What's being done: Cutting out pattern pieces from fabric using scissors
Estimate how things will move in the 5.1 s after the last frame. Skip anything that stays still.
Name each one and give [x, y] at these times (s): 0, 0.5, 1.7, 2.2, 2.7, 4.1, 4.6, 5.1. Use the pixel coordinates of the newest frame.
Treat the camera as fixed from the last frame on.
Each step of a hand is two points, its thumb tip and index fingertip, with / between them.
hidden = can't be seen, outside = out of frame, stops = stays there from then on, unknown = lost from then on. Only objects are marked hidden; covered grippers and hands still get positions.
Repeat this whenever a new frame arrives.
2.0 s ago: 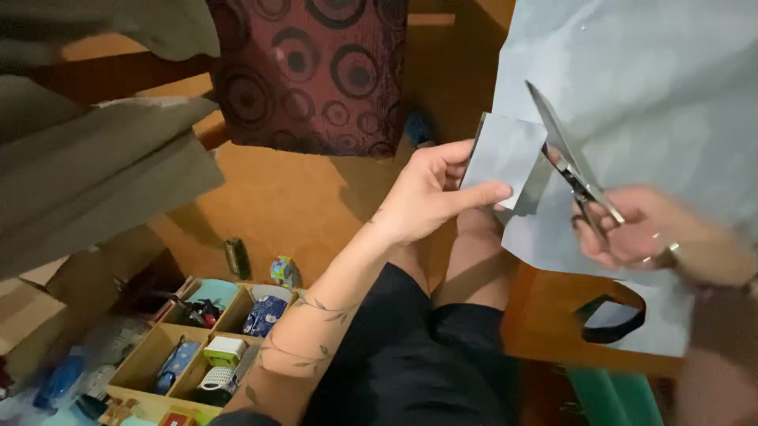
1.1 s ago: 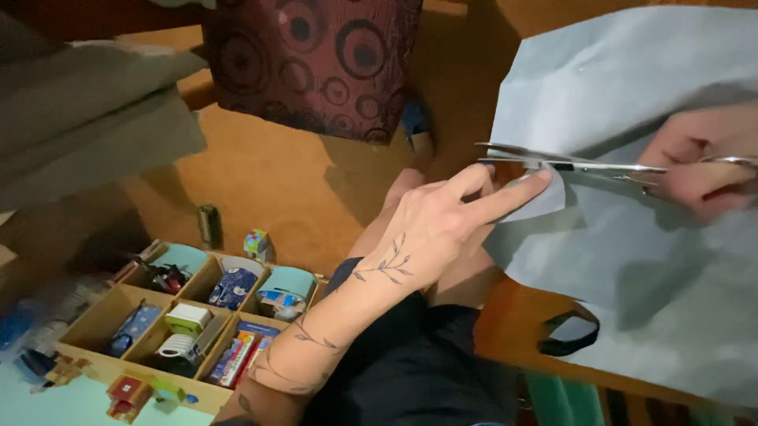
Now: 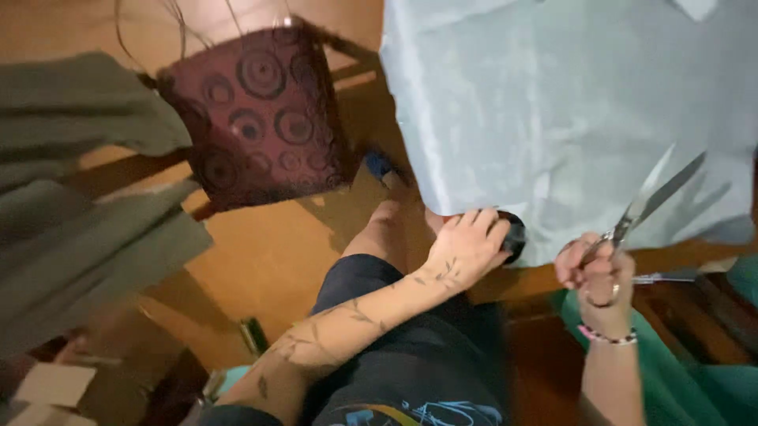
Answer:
metal scissors: [624, 225] [656, 316] hidden hidden [558, 114] [651, 87] [695, 81] [499, 103]
large grey fabric sheet: [563, 118] [563, 118] [563, 118] [563, 118] [563, 118] [563, 118] [563, 118] [540, 14]
grey fabric offcut: [512, 235] [482, 226] outside outside hidden hidden hidden hidden
curled black fabric scrap: [514, 233] [499, 228] outside outside hidden hidden hidden hidden
left hand: [510, 251]/[504, 227] [488, 236]/[485, 223] outside outside unknown
right hand: [597, 264]/[571, 266] [619, 324]/[599, 334] unknown

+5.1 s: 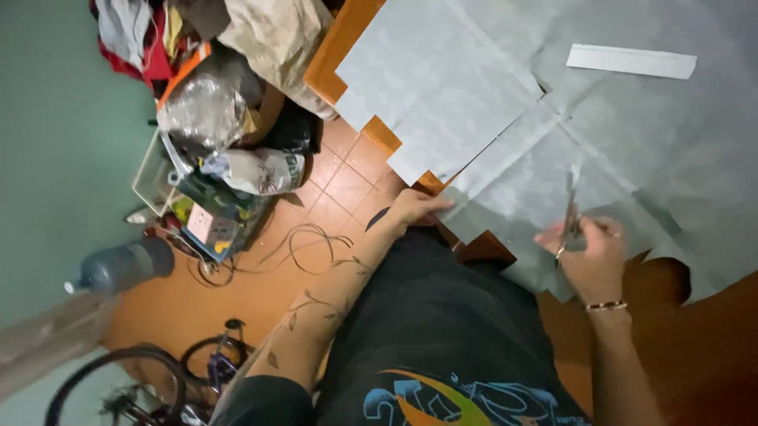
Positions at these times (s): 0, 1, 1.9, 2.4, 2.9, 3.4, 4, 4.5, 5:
metal scissors: [571, 219] [404, 249] [423, 239] [423, 239] [430, 235] [436, 230] [435, 230] [448, 224] [458, 222]
large grey fabric sheet: [563, 124] [495, 161] [486, 166] [485, 170] [484, 168] [483, 167] [483, 169] [486, 166] [488, 156]
left hand: [454, 203]/[443, 208] [444, 206]/[434, 207] [443, 210]/[439, 214] [443, 211]/[438, 216] [444, 211]/[440, 216] [443, 212]/[439, 217] [442, 209]/[438, 214] [444, 208]/[439, 214] [452, 188]/[455, 187]
right hand: [537, 240]/[554, 233] [378, 254]/[380, 261] [392, 238]/[389, 258] [393, 237]/[390, 263] [401, 236]/[395, 257] [409, 230]/[403, 256] [408, 232]/[402, 251] [433, 231]/[420, 249] [450, 241]/[443, 271]

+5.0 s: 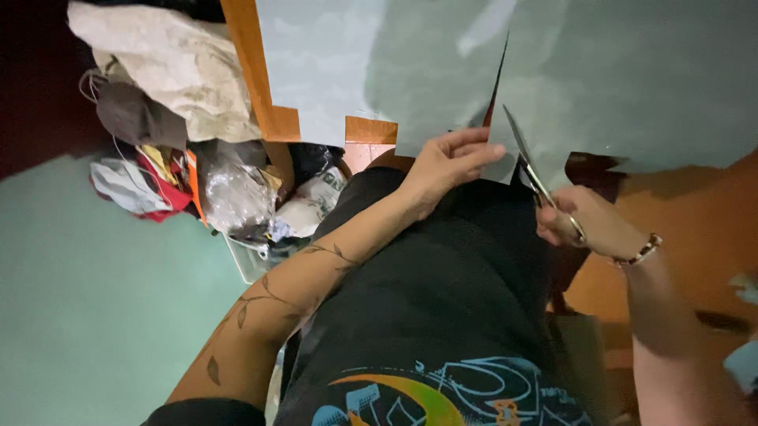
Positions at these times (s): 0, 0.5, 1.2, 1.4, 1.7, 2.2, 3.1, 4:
metal scissors: [532, 175] [554, 193] [563, 179] [570, 179] [569, 180] [571, 181] [561, 179] [627, 66]
large grey fabric sheet: [515, 71] [533, 60] [531, 61] [529, 61] [528, 62] [529, 66] [529, 68] outside
small grey fabric rectangle: [499, 167] [504, 175] [493, 176] [496, 177] [494, 179] [493, 181] [494, 181] [431, 126]
left hand: [497, 151]/[498, 136] [516, 166]/[529, 142] [501, 176]/[535, 137] [502, 177]/[538, 139] [500, 179]/[535, 139] [498, 184]/[533, 138] [501, 183]/[537, 136] [433, 118]/[438, 94]
right hand: [540, 212]/[553, 240] [574, 238]/[583, 244] [594, 218]/[609, 215] [603, 220]/[616, 215] [602, 218]/[626, 213] [596, 223]/[641, 200] [581, 223]/[616, 202] [576, 114]/[559, 130]

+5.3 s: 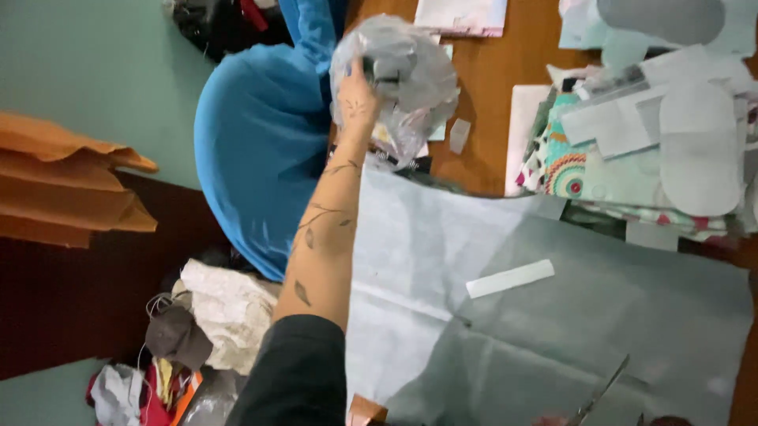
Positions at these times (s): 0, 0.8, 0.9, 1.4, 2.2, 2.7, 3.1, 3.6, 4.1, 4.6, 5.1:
metal scissors: [586, 409] outside outside outside outside [538, 392] [474, 326] [427, 306] [419, 314] [459, 107] [440, 102]
large grey fabric sheet: [533, 314] [533, 314] [533, 314] [533, 314] [512, 303] [513, 305] [516, 298] [504, 301] [509, 299] [509, 313] [490, 308]
left hand: [375, 95]/[360, 53] [351, 363]/[353, 349] [365, 374]/[368, 360] [398, 412]/[403, 352] [390, 371]/[397, 353] [372, 329]/[367, 336] [378, 320]/[378, 317] [374, 322]/[374, 321] [373, 320]/[371, 323] [373, 339]/[366, 352] [383, 351]/[384, 345]
right hand: [562, 386]/[543, 392] [512, 420]/outside outside outside outside [517, 398]/[544, 420] [449, 339]/[469, 334] [446, 318]/[453, 309] [446, 320]/[449, 313] [465, 130]/[472, 125] [474, 116]/[476, 113]

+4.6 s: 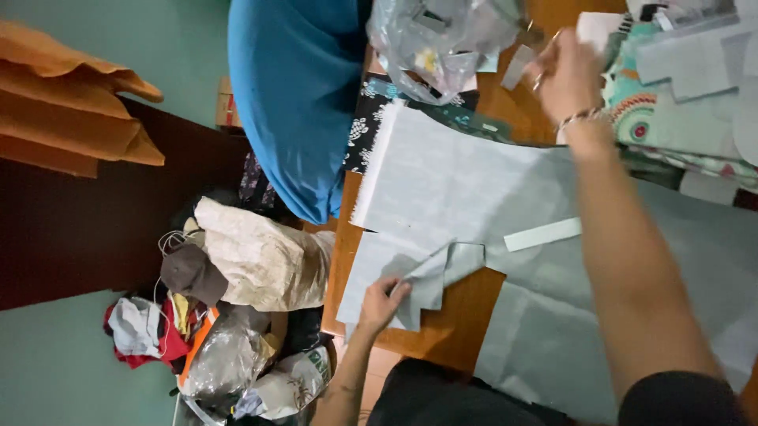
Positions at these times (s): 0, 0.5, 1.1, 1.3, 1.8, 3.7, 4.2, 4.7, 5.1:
metal scissors: [531, 38] [501, 34] [531, 224] [642, 162] outside hidden [748, 397] outside [586, 419]
large grey fabric sheet: [545, 266] [525, 259] [541, 263] [552, 265] [544, 268] [684, 207] [679, 233] [706, 296] [706, 296]
white rectangular strip: [547, 233] [547, 233] [597, 196] [623, 177] outside hidden hidden hidden hidden
left hand: [407, 286]/[399, 298] [423, 297]/[421, 292] [393, 213]/[378, 198] [393, 205]/[365, 180] [393, 205]/[369, 188] [561, 338]/[562, 332] [574, 369]/[571, 381] [605, 354]/[607, 353] [668, 355]/[691, 361]
right hand: [532, 67]/[542, 61] [539, 52]/[542, 49] [558, 240]/[559, 225] [625, 168]/[638, 166] outside unknown

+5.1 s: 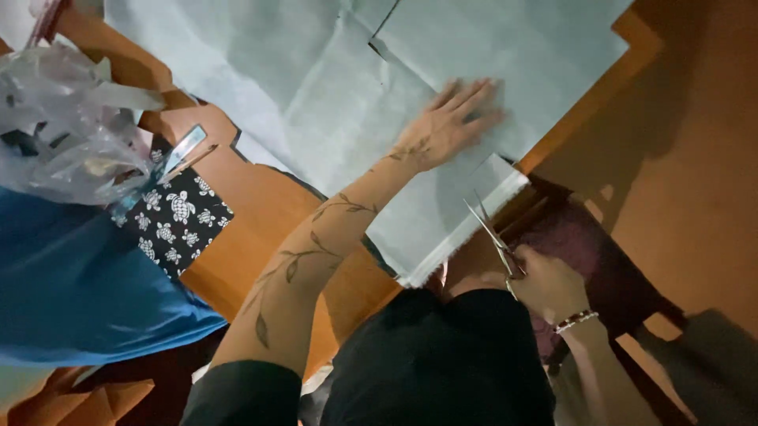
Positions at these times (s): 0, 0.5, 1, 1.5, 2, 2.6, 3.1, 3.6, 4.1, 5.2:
metal scissors: [497, 240] [530, 224] [575, 218] [517, 233] [528, 228] [511, 220] [519, 237] [522, 242] [507, 229] [497, 209]
large grey fabric sheet: [385, 89] [385, 89] [405, 112] [399, 114] [400, 101] [387, 117] [389, 122] [388, 125] [386, 125] [363, 124]
left hand: [481, 132]/[497, 114] [481, 212]/[478, 144] [455, 216]/[457, 207] [432, 212]/[444, 203] [458, 224]/[459, 214] [472, 235]/[477, 220] [469, 235]/[477, 221] [469, 234]/[476, 220] [475, 233]/[471, 216] [448, 218]/[462, 208]
right hand: [504, 277]/[517, 262] [519, 259]/[546, 259] [545, 250]/[541, 245] [528, 264]/[544, 272] [540, 233]/[549, 251] [523, 239]/[522, 244] [526, 250]/[518, 243] [529, 261]/[541, 258] [507, 261]/[509, 242] [517, 210]/[515, 219]

